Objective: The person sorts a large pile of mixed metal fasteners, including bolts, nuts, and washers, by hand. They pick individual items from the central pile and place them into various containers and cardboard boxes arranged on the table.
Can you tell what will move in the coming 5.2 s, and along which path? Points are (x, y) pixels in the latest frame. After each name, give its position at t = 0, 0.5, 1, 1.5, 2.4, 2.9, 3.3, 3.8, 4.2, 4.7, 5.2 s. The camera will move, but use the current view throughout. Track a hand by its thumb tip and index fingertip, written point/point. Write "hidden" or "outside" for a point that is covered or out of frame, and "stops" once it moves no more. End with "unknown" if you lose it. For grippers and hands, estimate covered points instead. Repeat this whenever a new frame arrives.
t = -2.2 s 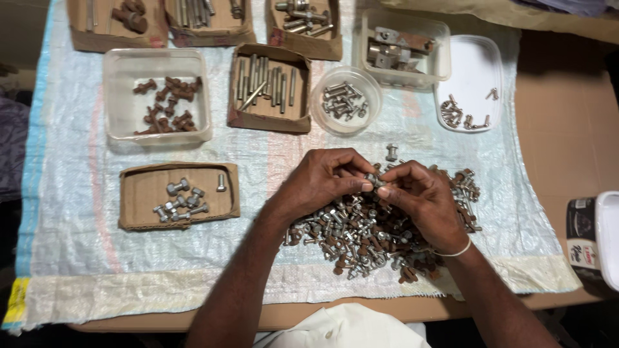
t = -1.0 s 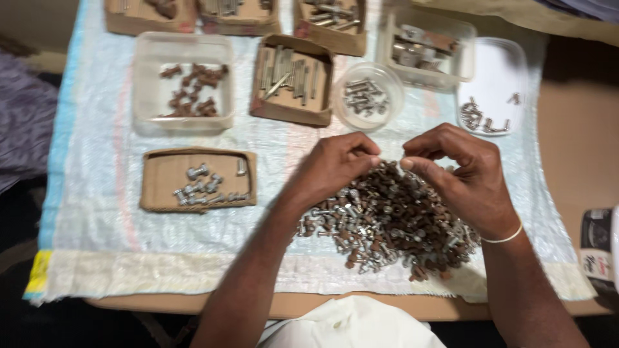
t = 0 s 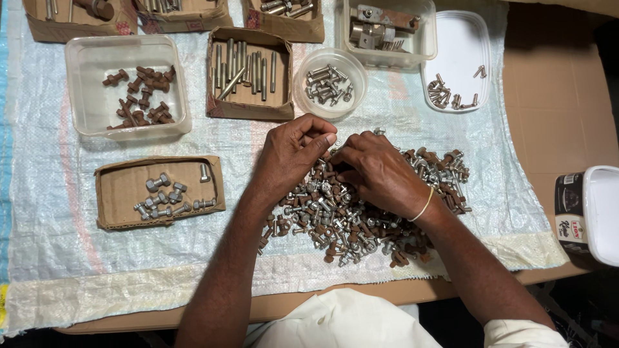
rusty bolt with nut: hidden (346, 169) (353, 153) (353, 153) (219, 187) (121, 212) hidden hidden hidden hidden hidden
left hand: (332, 139)/(332, 135) (340, 148)/(339, 150) (348, 161)/(346, 152) (348, 160)/(346, 149) (341, 142)/(337, 140) (335, 144)/(337, 135) (340, 141)/(335, 140) (334, 137)/(332, 138) (327, 136)/(329, 135) (330, 142)/(328, 137) (340, 141)/(340, 136)
right hand: (343, 179)/(338, 163) (348, 174)/(348, 165) (355, 164)/(355, 148) (358, 159)/(359, 148) (294, 180)/(282, 168) (267, 172)/(263, 168) (161, 193)/(144, 186) (101, 96)/(99, 91) (351, 123)/(357, 115) (430, 173)/(431, 167) (409, 194)/(403, 185)

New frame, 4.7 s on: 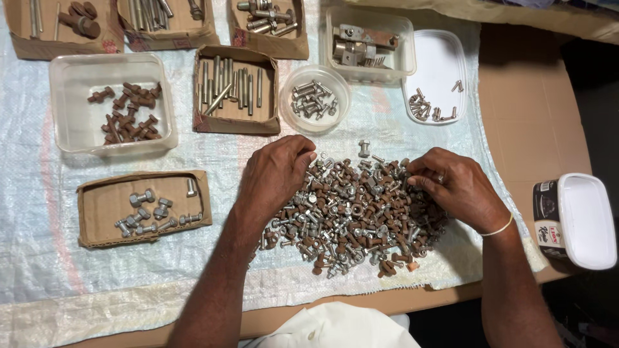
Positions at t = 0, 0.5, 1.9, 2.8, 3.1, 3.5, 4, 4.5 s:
left hand: (311, 156)/(309, 150) (320, 155)/(321, 149) (342, 170)/(340, 159) (322, 156)/(317, 157) (324, 159)/(324, 152) (314, 160)/(314, 151) (308, 154)/(312, 145) (330, 162)/(329, 146)
right hand: (408, 183)/(409, 176) (390, 204)/(384, 195) (355, 172)/(354, 158) (139, 79)/(135, 53) (308, 131)/(309, 117) (384, 181)/(383, 172) (326, 201)/(318, 181) (347, 164)/(342, 149)

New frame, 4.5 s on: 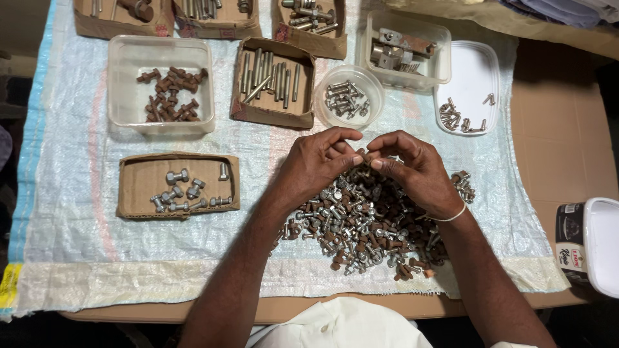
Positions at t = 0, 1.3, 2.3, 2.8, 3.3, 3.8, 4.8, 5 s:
rusty bolt with nut: hidden hidden hidden hidden hidden (420, 210) (330, 95) (204, 67)
left hand: (359, 159)/(358, 144) (332, 138)/(328, 135) (341, 153)/(338, 145) (346, 152)/(342, 145) (345, 151)/(342, 145) (367, 158)/(368, 152) (345, 134)/(344, 124) (341, 133)/(335, 147)
right hand: (374, 163)/(371, 148) (173, 87)/(144, 81) (435, 184)/(434, 174) (418, 220)/(416, 210) (414, 226)/(414, 215) (428, 220)/(428, 207) (337, 105)/(335, 96) (214, 75)/(211, 62)

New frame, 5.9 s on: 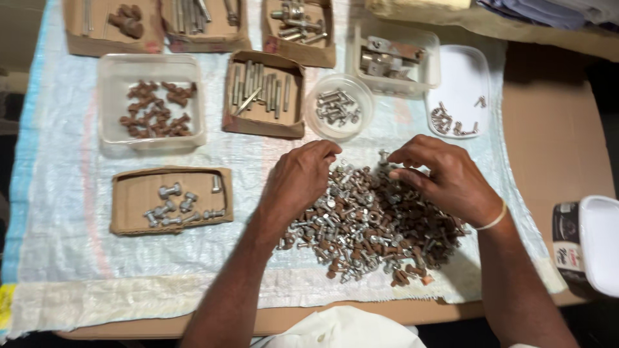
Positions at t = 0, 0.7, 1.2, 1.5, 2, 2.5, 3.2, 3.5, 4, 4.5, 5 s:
rusty bolt with nut: hidden hidden hidden hidden hidden hidden (366, 164) (365, 162) (361, 161) (280, 119) hidden
left hand: (323, 160)/(335, 153) (321, 164)/(335, 155) (315, 157)/(328, 145) (318, 154)/(329, 142) (319, 154)/(332, 142) (320, 151)/(334, 142) (357, 172)/(359, 159) (360, 172)/(360, 158) (358, 170)/(358, 154) (332, 150)/(327, 145) (340, 152)/(343, 142)
right hand: (393, 177)/(391, 163) (376, 215)/(373, 199) (343, 212)/(338, 200) (327, 217)/(317, 219) (335, 223)/(321, 223) (342, 223)/(324, 220) (375, 167)/(371, 156) (376, 166)/(371, 156) (372, 167)/(370, 155) (289, 129)/(289, 115) (219, 97)/(220, 84)

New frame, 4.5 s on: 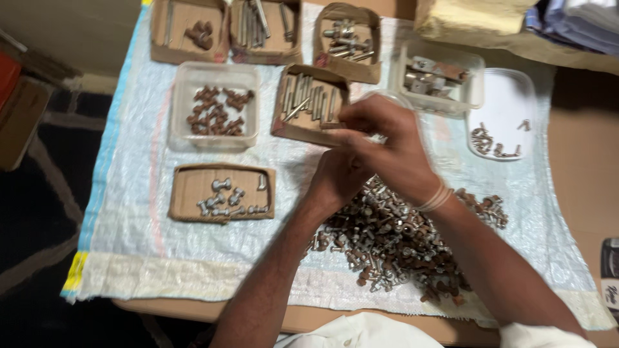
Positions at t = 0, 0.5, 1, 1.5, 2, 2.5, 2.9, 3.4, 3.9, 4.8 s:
silver bolt with nut: hidden hidden hidden hidden hidden hidden hidden (424, 198) (417, 195) (416, 188)
left hand: (372, 162)/(366, 157) (380, 164)/(383, 155) (369, 169)/(371, 162) (369, 172)/(373, 166) (370, 173)/(376, 166) (375, 171)/(380, 165) (377, 173)/(381, 167) (413, 204)/(416, 196) (408, 194)/(409, 189) (408, 194)/(408, 181)
right hand: (338, 136)/(340, 123) (279, 103)/(280, 92) (439, 192)/(440, 189) (397, 241)/(393, 216) (397, 238)/(392, 220) (408, 248)/(400, 231) (410, 254)/(396, 222) (416, 202)/(432, 193) (416, 205)/(418, 191) (424, 197)/(420, 182)

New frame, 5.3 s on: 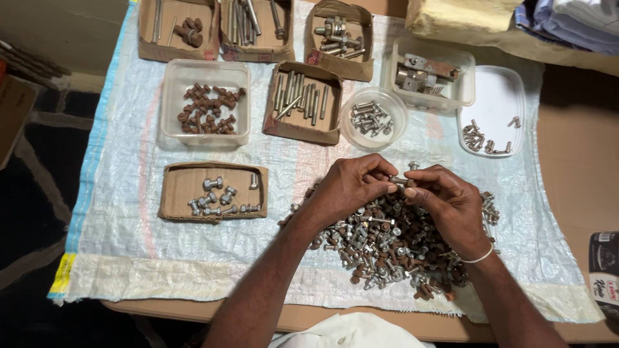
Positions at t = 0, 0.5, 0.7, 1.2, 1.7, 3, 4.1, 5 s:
silver bolt with nut: (401, 182) (404, 130) (396, 107) hidden hidden hidden hidden hidden
silver bolt with nut: hidden hidden hidden hidden hidden (403, 185) (410, 155) hidden
left hand: (392, 189)/(391, 176) (386, 180)/(383, 175) (383, 180)/(380, 176) (365, 174)/(369, 168) (351, 178)/(371, 173) (394, 194)/(396, 184) (385, 178)/(386, 172) (367, 179)/(372, 174)
right hand: (410, 193)/(408, 177) (411, 137)/(410, 127) (405, 108)/(403, 94) (434, 159)/(434, 152) (405, 209)/(400, 197) (403, 195)/(405, 182) (410, 161)/(412, 151) (421, 165)/(420, 160)

